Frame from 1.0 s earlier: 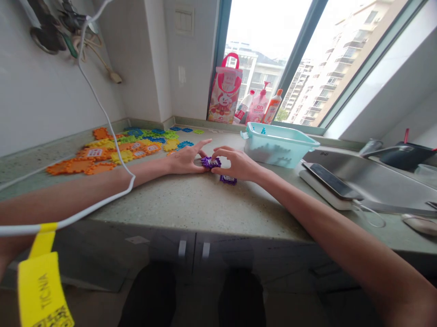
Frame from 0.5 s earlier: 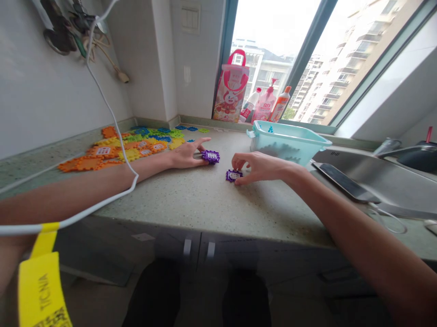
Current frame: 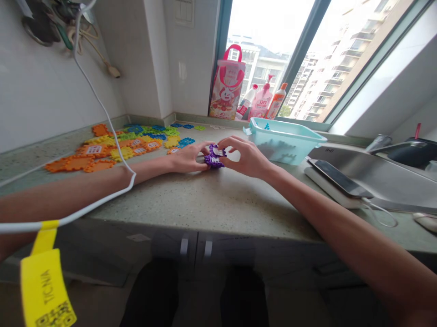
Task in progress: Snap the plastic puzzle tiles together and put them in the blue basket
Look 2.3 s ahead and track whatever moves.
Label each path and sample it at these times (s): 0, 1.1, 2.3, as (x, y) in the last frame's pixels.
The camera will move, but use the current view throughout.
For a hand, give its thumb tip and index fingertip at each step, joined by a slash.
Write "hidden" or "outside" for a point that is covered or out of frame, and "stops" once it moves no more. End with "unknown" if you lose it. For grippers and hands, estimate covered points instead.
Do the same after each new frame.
left hand: (209, 168)/(216, 144) (207, 173)/(218, 145) (205, 174)/(214, 154)
right hand: (222, 160)/(218, 154) (220, 172)/(215, 162) (287, 128)/(296, 139)

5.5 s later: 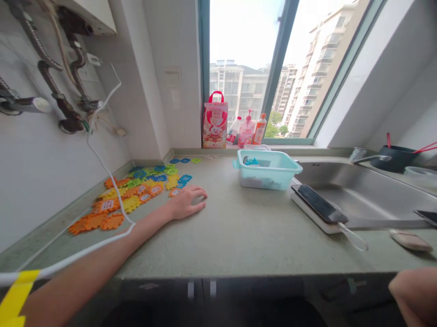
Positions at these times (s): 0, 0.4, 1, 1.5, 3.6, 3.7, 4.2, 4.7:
black smartphone: (317, 203) (317, 203) (313, 201) (311, 205) hidden (310, 204) (304, 207) (305, 208)

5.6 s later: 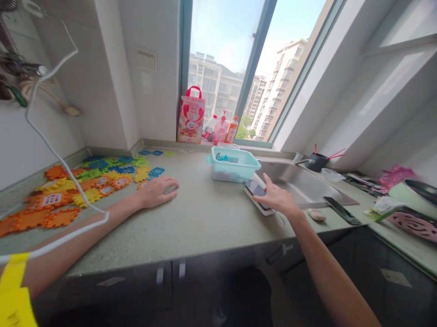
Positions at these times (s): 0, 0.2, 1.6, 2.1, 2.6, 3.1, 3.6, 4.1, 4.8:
bunch of blue puzzle tiles: (156, 173) (156, 173) (156, 173) (156, 173) (154, 175) (156, 179) (156, 179) (157, 180) (140, 180)
left hand: (177, 193)/(178, 189) (177, 193)/(179, 190) (171, 197)/(172, 190) (137, 176)/(137, 171) (146, 194)/(137, 194) (108, 171)/(105, 169) (122, 178)/(124, 176) (128, 179)/(124, 174) (130, 178)/(135, 169)
right hand: (254, 195)/(265, 174) (253, 194)/(265, 175) (256, 193)/(268, 180) (209, 212)/(205, 197) (153, 180)/(151, 167) (154, 175)/(148, 172) (152, 175)/(148, 171) (152, 174)/(152, 171) (143, 188)/(130, 176)

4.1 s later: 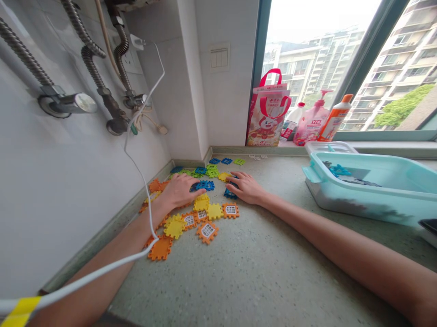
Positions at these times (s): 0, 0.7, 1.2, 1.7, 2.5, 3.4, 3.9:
bunch of blue puzzle tiles: (231, 193) (217, 195) (222, 194) stops
blue puzzle tile: (201, 170) (201, 170) (201, 170) (201, 170) (201, 171) (202, 180) hidden
left hand: (205, 191)/(200, 183) (208, 192)/(211, 181) (192, 178)/(181, 172) unknown
right hand: (226, 186)/(225, 181) (221, 205)/(206, 188) (215, 201)/(211, 194) (216, 199)/(212, 193) (217, 199)/(212, 189) (218, 192)/(214, 181) (219, 197)/(214, 190)

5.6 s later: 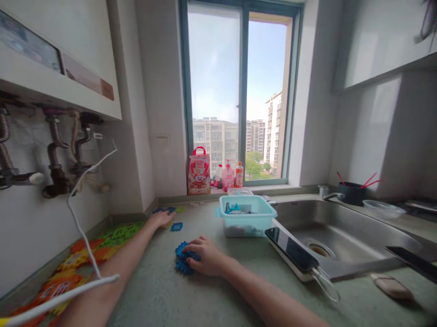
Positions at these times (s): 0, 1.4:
blue puzzle tile: (169, 210) (182, 232)
left hand: (177, 210)/(171, 214) (163, 245)/(167, 225)

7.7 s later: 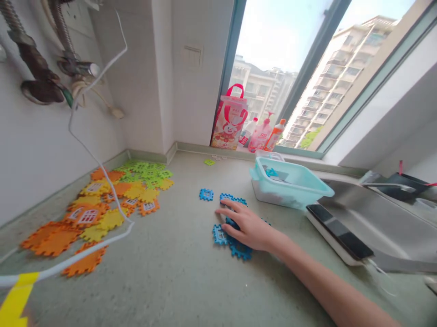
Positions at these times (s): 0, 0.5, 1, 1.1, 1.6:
right hand: (224, 224)/(217, 211) (223, 225)/(216, 210) (236, 220)/(228, 204) (241, 219)/(233, 204) (251, 208)/(240, 202)

